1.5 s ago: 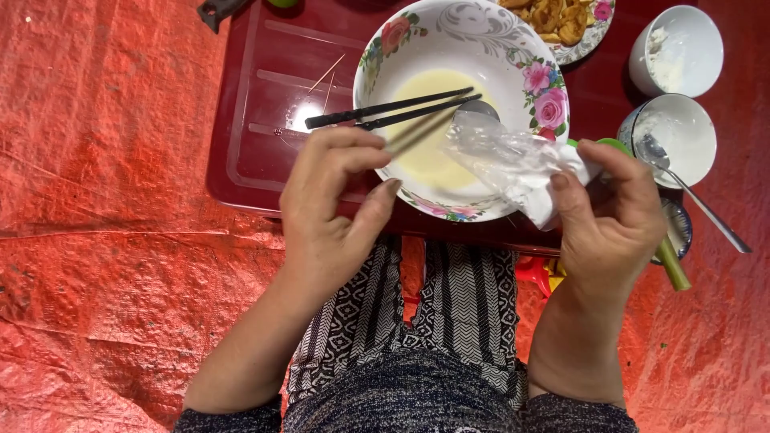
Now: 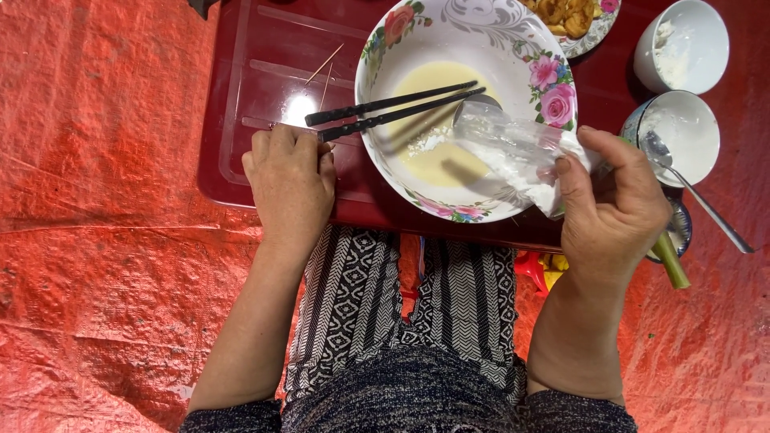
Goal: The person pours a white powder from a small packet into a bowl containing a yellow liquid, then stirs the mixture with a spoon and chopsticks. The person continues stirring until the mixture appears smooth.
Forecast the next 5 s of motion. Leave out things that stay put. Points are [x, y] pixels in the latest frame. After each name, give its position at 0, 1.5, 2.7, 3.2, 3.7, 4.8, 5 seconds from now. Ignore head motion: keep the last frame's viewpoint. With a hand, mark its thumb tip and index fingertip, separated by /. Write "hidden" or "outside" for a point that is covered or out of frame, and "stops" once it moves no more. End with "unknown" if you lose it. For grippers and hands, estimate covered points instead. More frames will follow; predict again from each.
small clear plastic packet of white powder: [529, 162] [467, 209] [337, 236] [312, 242] [330, 255] [337, 221] [360, 215]
left hand: [326, 156]/[313, 153] [433, 288]/[401, 203] [327, 239]/[336, 211] [334, 243]/[338, 218] [341, 255]/[344, 250] [363, 217]/[360, 208] [385, 204]/[382, 201]
right hand: [564, 150]/[586, 133] [491, 211]/[516, 175] [349, 231]/[351, 226] [350, 240]/[333, 229] [351, 235]/[341, 223] [391, 236]/[384, 237] [404, 266]/[391, 257]

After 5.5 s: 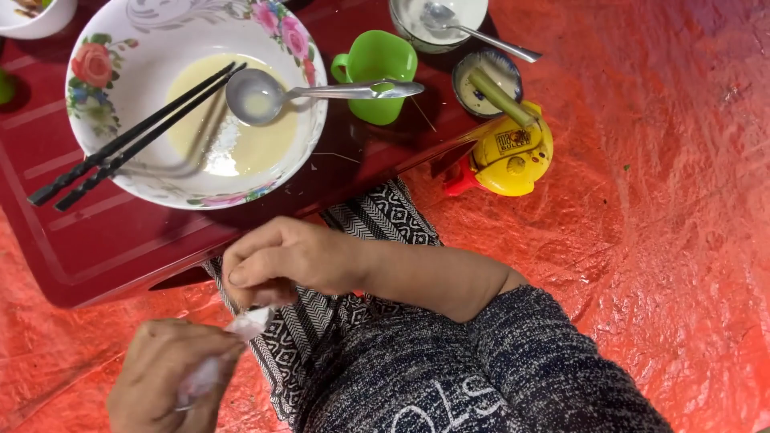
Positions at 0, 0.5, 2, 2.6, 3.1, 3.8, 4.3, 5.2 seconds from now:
small clear plastic packet of white powder: [223, 351] [174, 376] [87, 340] [88, 297] [65, 260] [28, 300] stops
pair of black chopsticks: [138, 135] [138, 135] [138, 135] [138, 135] [138, 135] [186, 182] [133, 256] [140, 276]
long metal ladle spoon: [325, 93] [325, 93] [325, 93] [325, 93] [325, 93] [353, 136] [313, 151] [349, 184]
left hand: [244, 349]/[239, 345] [232, 350]/[206, 345] [133, 368]/[110, 362] [123, 319]/[105, 302] [120, 281]/[69, 257] [129, 222]/[119, 218] [65, 300]/[53, 294] [85, 341]/[75, 330]
right hand: [234, 281]/[249, 303] [225, 350]/[211, 352] [138, 362]/[150, 346] [131, 332]/[81, 316] [368, 233]/[367, 219] [362, 160]/[356, 138] [307, 176]/[303, 161] [360, 202]/[336, 188]

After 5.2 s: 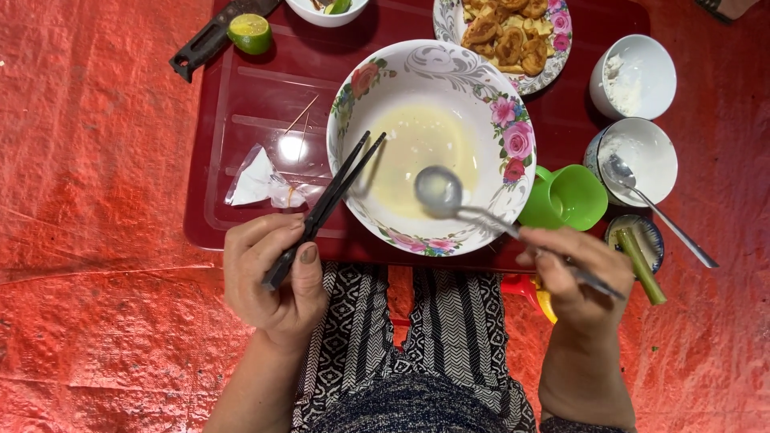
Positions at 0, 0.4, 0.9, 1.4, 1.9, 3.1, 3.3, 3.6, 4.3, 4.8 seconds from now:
long metal ladle spoon: [511, 231] [506, 185] [462, 217] [488, 236] [483, 161] [530, 212] [487, 236] [485, 180] [516, 213] [470, 155]
left hand: [309, 241]/[299, 228] [313, 248]/[303, 234] [319, 257]/[309, 240] [315, 255]/[304, 241] [313, 256]/[302, 241] [311, 265]/[299, 247] [321, 264]/[307, 246] [312, 267]/[302, 249] [310, 268]/[299, 250] [308, 271]/[296, 252]
right hand: [543, 257]/[526, 233] [520, 215]/[514, 194] [485, 247]/[468, 222] [518, 267]/[504, 246] [497, 183]/[487, 168] [562, 219]/[544, 208] [510, 256]/[495, 236] [499, 206]/[490, 183] [541, 224]/[526, 211] [488, 175]/[478, 158]

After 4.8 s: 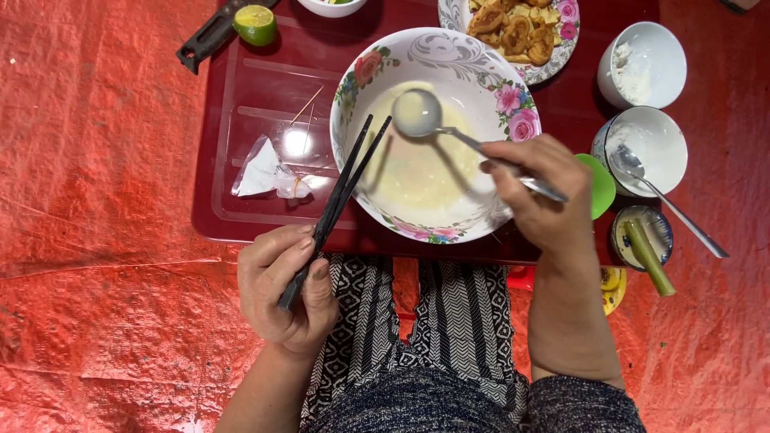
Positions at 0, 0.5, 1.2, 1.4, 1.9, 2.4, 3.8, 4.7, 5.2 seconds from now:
pair of black chopsticks: [334, 210] [340, 207] [330, 211] [334, 211] [330, 213] [332, 215] [332, 216] [339, 222] [332, 226]
long metal ladle spoon: [478, 147] [542, 218] [507, 175] [519, 226] [521, 211] [454, 176] [486, 158] [490, 207] [438, 181]
left hand: [316, 262]/[305, 244] [326, 257]/[315, 239] [316, 263]/[305, 249] [321, 260]/[310, 246] [313, 266]/[302, 248] [318, 267]/[307, 250] [319, 267]/[308, 247] [329, 274]/[319, 254] [319, 290]/[308, 272]
right hand: [495, 168]/[485, 150] [577, 231]/[558, 220] [515, 201]/[513, 176] [541, 251]/[526, 227] [545, 222]/[531, 208] [466, 202]/[458, 177] [497, 184]/[492, 167] [486, 230]/[483, 222] [459, 215]/[442, 188]

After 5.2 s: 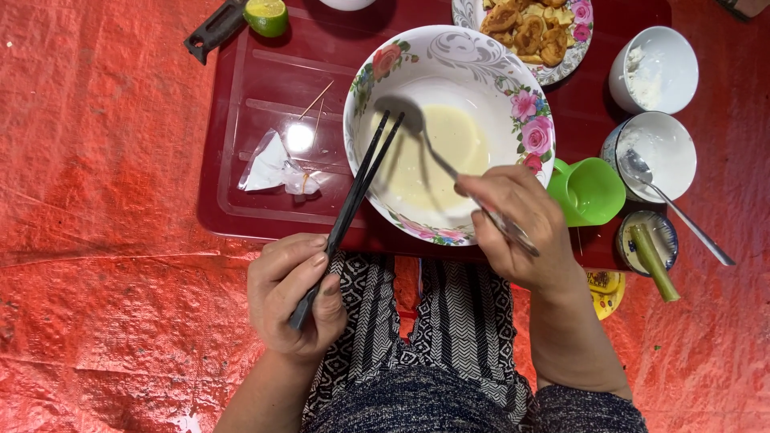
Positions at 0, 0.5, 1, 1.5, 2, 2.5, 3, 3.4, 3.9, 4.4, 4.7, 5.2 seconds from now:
pair of black chopsticks: [348, 216] [340, 237] [343, 224] [345, 225] [350, 221] [347, 219] [347, 219] [341, 218] [345, 218] [336, 218] [346, 220] [356, 209]
long metal ladle spoon: [454, 174] [487, 179] [536, 192] [486, 200] [506, 218] [517, 160] [473, 197] [505, 146] [493, 226] [517, 193] [470, 200] [485, 219]
left hand: [333, 281]/[323, 262] [315, 289]/[307, 269] [324, 278]/[314, 259] [329, 279]/[318, 260] [333, 280]/[324, 258] [330, 282]/[320, 260] [329, 285]/[315, 266] [321, 283]/[310, 265] [328, 283]/[317, 265] [319, 282]/[308, 264] [331, 283]/[321, 262] [348, 264]/[341, 247]
right hand: [474, 209]/[457, 182] [516, 215]/[499, 207] [550, 225]/[542, 205] [503, 239]/[511, 204] [529, 235]/[530, 216] [535, 166]/[532, 162] [485, 208]/[481, 198] [520, 153]/[515, 152] [507, 229]/[501, 226] [539, 200]/[530, 200] [485, 217]/[481, 206] [493, 228]/[493, 219]

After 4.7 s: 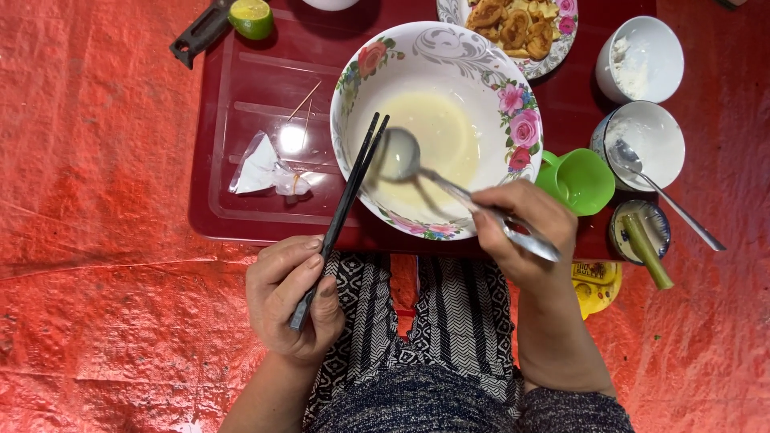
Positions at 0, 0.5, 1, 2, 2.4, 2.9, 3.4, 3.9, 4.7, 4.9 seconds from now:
pair of black chopsticks: [340, 219] [350, 208] [365, 178] [465, 110] [455, 69] [457, 54] [448, 94] [386, 198] [372, 183] [384, 185]
long metal ladle spoon: [463, 196] [479, 214] [540, 185] [490, 220] [531, 180] [471, 198] [522, 222] [476, 169] [458, 170] [509, 175]
left hand: [327, 282]/[317, 262] [344, 263]/[336, 246] [376, 205]/[374, 174] [451, 108]/[466, 92] [473, 66]/[449, 68] [468, 57]/[450, 44] [464, 89]/[440, 83] [403, 215]/[396, 178] [377, 219]/[366, 196] [394, 212]/[385, 189]
right hand: [478, 212]/[475, 201] [486, 222]/[487, 214] [563, 185]/[551, 193] [502, 229]/[498, 225] [548, 189]/[542, 184] [483, 211]/[478, 203] [538, 240]/[533, 235] [480, 187]/[480, 188] [464, 223]/[462, 193] [516, 219]/[509, 195]

